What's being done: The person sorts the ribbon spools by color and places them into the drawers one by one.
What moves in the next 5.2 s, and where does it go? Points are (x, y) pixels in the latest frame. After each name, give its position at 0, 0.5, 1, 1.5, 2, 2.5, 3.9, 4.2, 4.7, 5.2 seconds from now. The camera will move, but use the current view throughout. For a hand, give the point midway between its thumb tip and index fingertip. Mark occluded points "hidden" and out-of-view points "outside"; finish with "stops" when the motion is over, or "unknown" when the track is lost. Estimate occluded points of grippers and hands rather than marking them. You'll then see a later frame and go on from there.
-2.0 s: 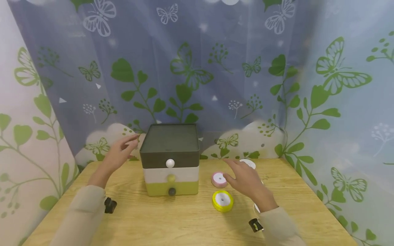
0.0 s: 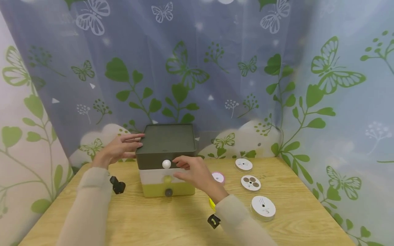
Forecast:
dark green drawer with white knob: (166, 161) (166, 161) (166, 162) (165, 163) (165, 166) (165, 168) (165, 172) (165, 174) (165, 177) (164, 181)
right hand: (175, 166) (166, 165) (166, 162) (167, 165) (166, 168) (166, 172) (166, 181) (165, 184) (165, 190) (164, 198)

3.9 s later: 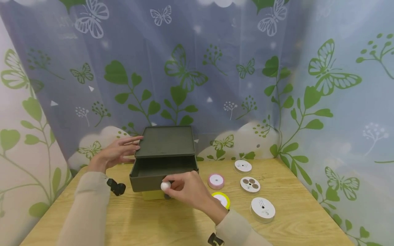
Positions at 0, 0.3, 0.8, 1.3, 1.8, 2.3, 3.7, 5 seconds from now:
dark green drawer with white knob: (164, 174) (164, 176) (164, 179) (163, 183) stops
right hand: (165, 183) (165, 186) (165, 192) (163, 200) (162, 203) (161, 203) (204, 193) (214, 201)

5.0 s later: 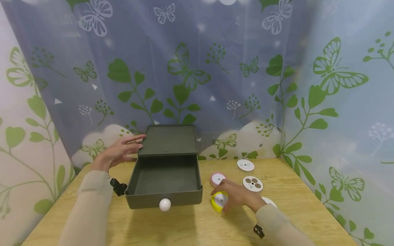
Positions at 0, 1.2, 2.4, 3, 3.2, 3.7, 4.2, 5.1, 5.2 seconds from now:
yellow ribbon spool: (220, 202) (223, 198) (225, 180) (221, 169) (219, 165) (214, 160) (203, 160) (182, 167) (181, 167)
right hand: (217, 200) (220, 198) (221, 180) (217, 170) (216, 167) (210, 162) (200, 162) (180, 169) (179, 169)

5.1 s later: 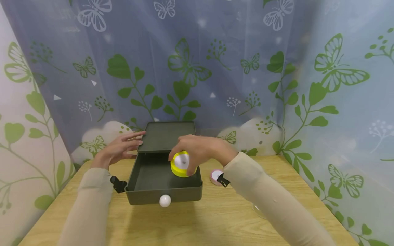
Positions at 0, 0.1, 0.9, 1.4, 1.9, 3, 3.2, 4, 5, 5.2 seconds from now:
yellow ribbon spool: (182, 164) (181, 164) (172, 168) (172, 170) (167, 172) (163, 177) stops
right hand: (180, 166) (179, 166) (169, 171) (167, 172) (163, 173) (159, 173) (158, 174) (164, 180) (172, 196) (171, 200)

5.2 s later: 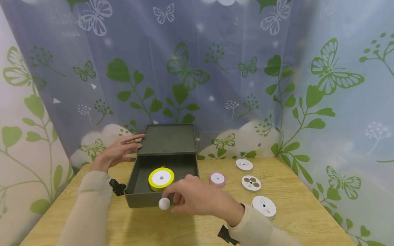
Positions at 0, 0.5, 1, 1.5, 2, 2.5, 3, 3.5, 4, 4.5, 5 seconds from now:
dark green drawer with white knob: (160, 193) (160, 193) (162, 191) (162, 188) (162, 182) (163, 173) (163, 169) (165, 165) (166, 162) stops
right hand: (170, 202) (165, 202) (165, 199) (165, 194) (166, 188) (167, 179) (167, 171) (168, 167) (168, 164) stops

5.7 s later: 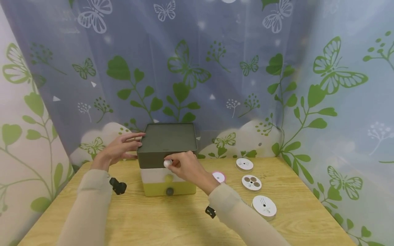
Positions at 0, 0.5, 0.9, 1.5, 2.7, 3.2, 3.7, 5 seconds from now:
white drawer with green knob: (168, 176) (168, 176) (168, 176) (167, 175) (167, 175) (167, 177) (167, 179) (167, 185)
right hand: (167, 161) (173, 170) (172, 174) (169, 175) (169, 176) (169, 178) (168, 182) (169, 195)

